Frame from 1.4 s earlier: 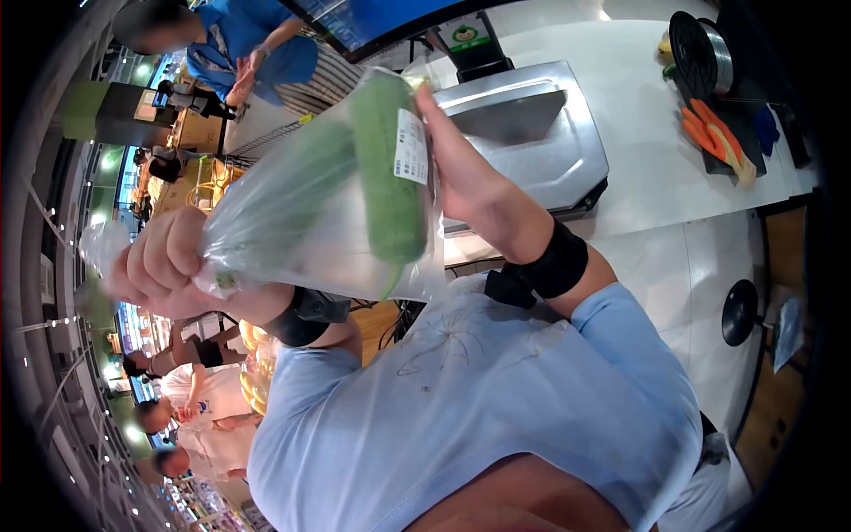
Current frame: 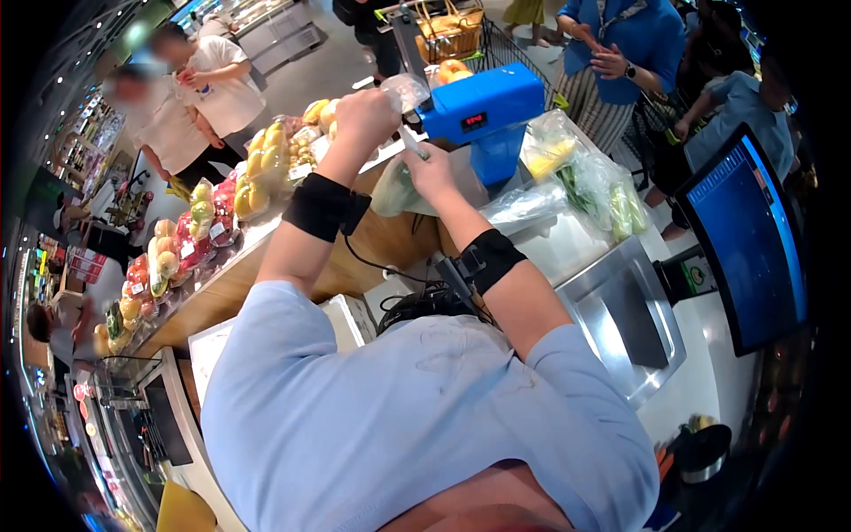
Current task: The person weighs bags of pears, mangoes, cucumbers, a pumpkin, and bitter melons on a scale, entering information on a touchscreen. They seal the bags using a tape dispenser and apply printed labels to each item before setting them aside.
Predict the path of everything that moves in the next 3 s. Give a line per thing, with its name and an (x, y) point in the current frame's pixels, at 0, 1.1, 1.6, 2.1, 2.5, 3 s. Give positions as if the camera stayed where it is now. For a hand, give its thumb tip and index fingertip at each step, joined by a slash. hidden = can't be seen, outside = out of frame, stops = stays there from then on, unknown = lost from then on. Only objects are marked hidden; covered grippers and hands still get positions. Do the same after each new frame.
clear bag of green cucumbers: (406, 186) (404, 183) (485, 202) (605, 196) (624, 177) (615, 69)
left hand: (391, 107)/(380, 108) (396, 102)/(386, 103) (536, 115)/(520, 129) (565, 154)/(557, 133) (558, 139)/(552, 144) (566, 173)/(559, 168)
right hand: (406, 150)/(405, 153) (402, 146)/(404, 149) (511, 169)/(511, 172) (632, 160)/(629, 167) (655, 142)/(657, 152) (582, 162)/(586, 173)

